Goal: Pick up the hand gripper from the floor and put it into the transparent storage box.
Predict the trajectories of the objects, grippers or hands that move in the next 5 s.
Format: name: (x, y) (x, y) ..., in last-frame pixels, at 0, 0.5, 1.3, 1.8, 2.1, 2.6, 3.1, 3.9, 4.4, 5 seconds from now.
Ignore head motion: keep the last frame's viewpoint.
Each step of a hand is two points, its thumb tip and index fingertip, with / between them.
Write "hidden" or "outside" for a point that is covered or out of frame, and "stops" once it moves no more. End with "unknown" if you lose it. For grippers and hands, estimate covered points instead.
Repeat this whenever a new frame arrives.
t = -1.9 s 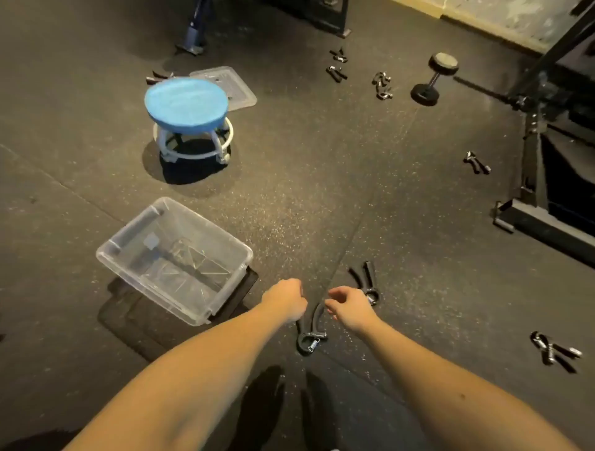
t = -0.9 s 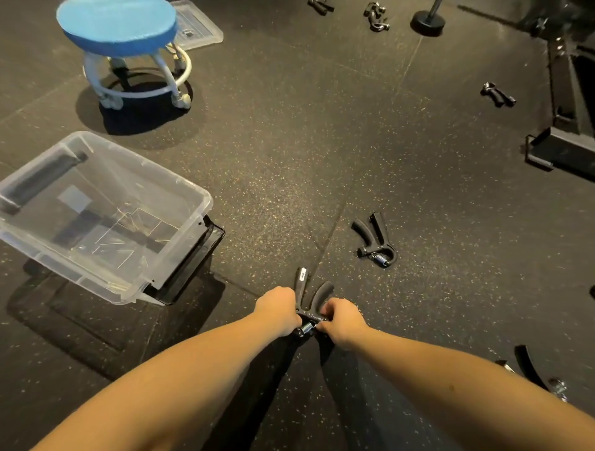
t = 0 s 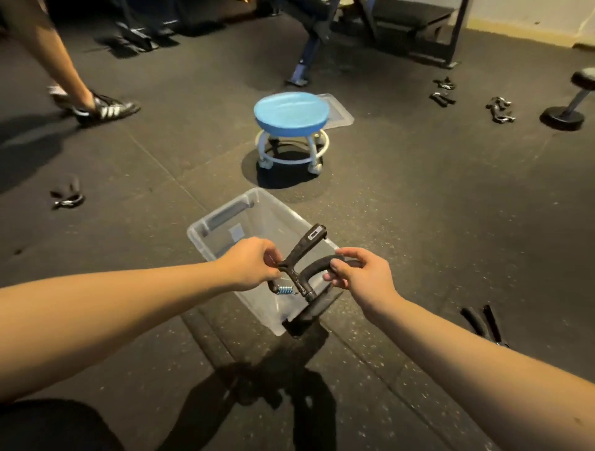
black hand gripper: (302, 266) (249, 235) (257, 254) (258, 249) (252, 250) (253, 253) (248, 261) stops
left hand: (280, 274)/(279, 266) (227, 240)/(230, 242) (249, 259)/(236, 255) (240, 264)/(232, 261) (249, 261)/(227, 263) (251, 265)/(230, 265) (250, 274)/(242, 279) (250, 274)/(246, 281) (249, 271)/(248, 278) (272, 204)/(272, 210)
right hand: (335, 266)/(335, 257) (275, 235)/(278, 233) (268, 255)/(268, 258) (268, 254)/(270, 253) (268, 254)/(271, 251) (271, 259)/(277, 253) (275, 266)/(275, 257) (276, 264)/(274, 260) (275, 267)/(275, 261) (283, 217)/(281, 223)

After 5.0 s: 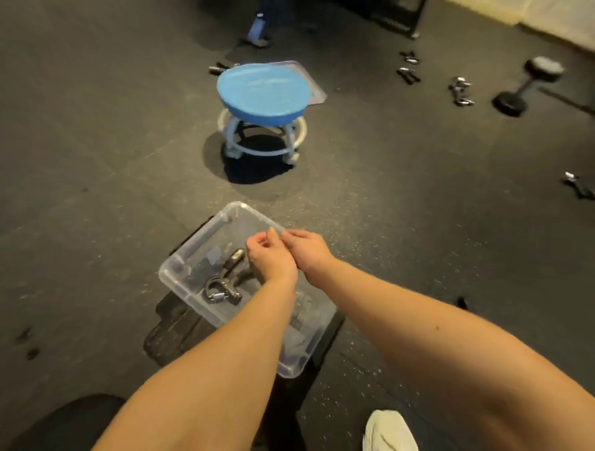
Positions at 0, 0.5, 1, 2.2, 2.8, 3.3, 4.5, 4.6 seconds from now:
black hand gripper: (462, 303) (479, 323) (490, 336) (466, 334) (319, 301) (236, 263) (248, 259) (249, 253)
left hand: (268, 228)/(267, 234) (423, 282)/(417, 284) (464, 335)/(444, 326) (430, 316)/(434, 308) (300, 276)/(301, 261) (225, 241)/(226, 240) (202, 265)/(234, 272) (206, 250)/(234, 265)
right hand: (281, 242)/(277, 247) (445, 311)/(442, 308) (485, 354)/(491, 346) (478, 308)/(477, 300) (339, 278)/(339, 265) (271, 236)/(271, 241) (272, 248)/(267, 241) (274, 244)/(268, 236)

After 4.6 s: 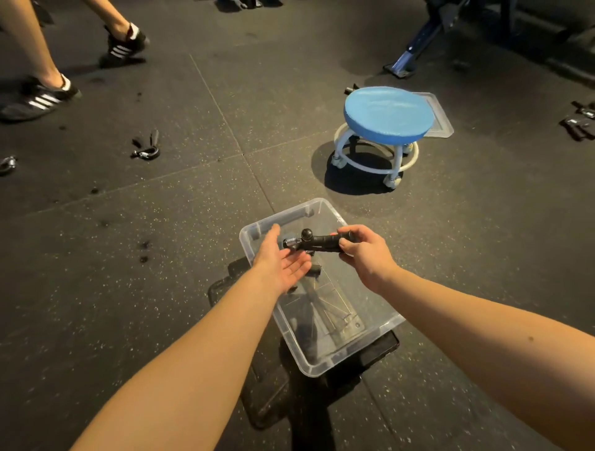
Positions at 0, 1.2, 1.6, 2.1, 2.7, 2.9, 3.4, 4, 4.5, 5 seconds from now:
black hand gripper: (314, 242) (296, 266) (291, 264) (289, 263) (292, 262) stops
right hand: (341, 246)/(338, 236) (325, 276)/(323, 271) (315, 267)/(315, 266) (313, 267)/(315, 266) (320, 269)/(320, 268) (315, 268)/(317, 267) (324, 250)/(319, 250) (438, 270)/(434, 277) outside outside

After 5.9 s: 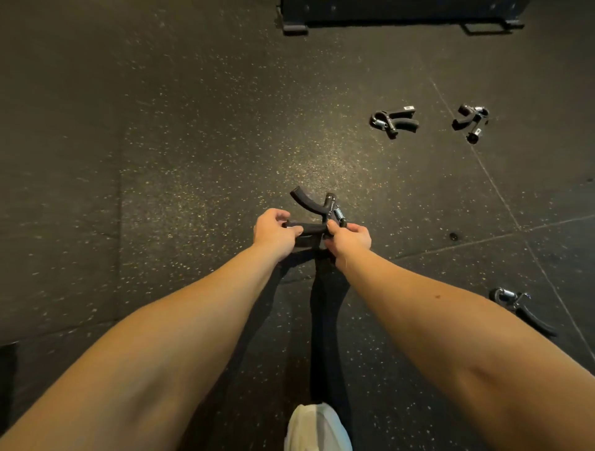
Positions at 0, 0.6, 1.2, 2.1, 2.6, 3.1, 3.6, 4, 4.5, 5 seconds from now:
black hand gripper: (316, 216) outside outside outside outside outside outside outside outside outside
left hand: (300, 226)/(288, 213) outside outside outside outside unknown
right hand: (328, 224)/(343, 226) outside outside outside outside outside outside outside unknown

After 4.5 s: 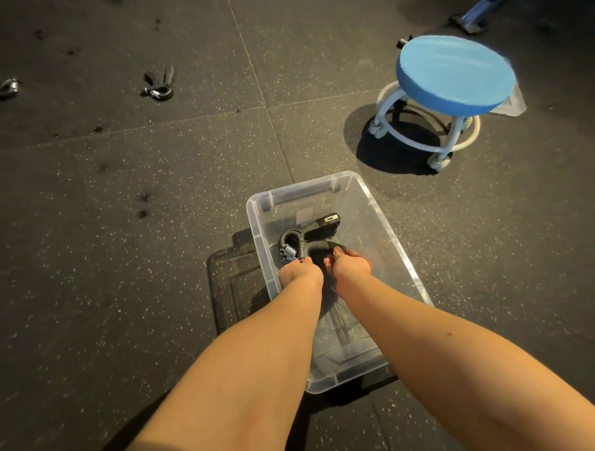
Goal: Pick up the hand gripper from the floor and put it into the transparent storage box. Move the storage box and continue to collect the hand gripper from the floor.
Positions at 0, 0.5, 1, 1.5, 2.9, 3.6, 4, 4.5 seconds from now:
transparent storage box: (335, 279) (335, 279) (335, 279) (335, 279) (155, 56) (222, 36) (225, 47) (216, 42)
black hand gripper: (306, 239) (307, 237) (267, 147) stops

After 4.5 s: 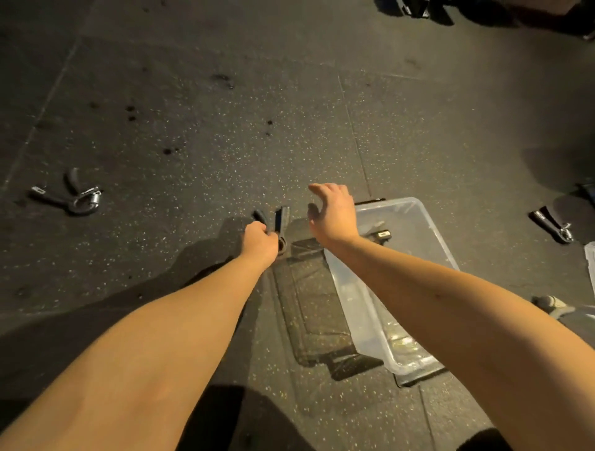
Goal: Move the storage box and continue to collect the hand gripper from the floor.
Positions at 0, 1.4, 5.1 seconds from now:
black hand gripper: (272, 231) (238, 236) (375, 260)
left hand: (270, 236)/(268, 238) (227, 232)/(219, 221) unknown
right hand: (310, 204)/(311, 186) (252, 222)/(270, 223) (371, 190)/(371, 204)

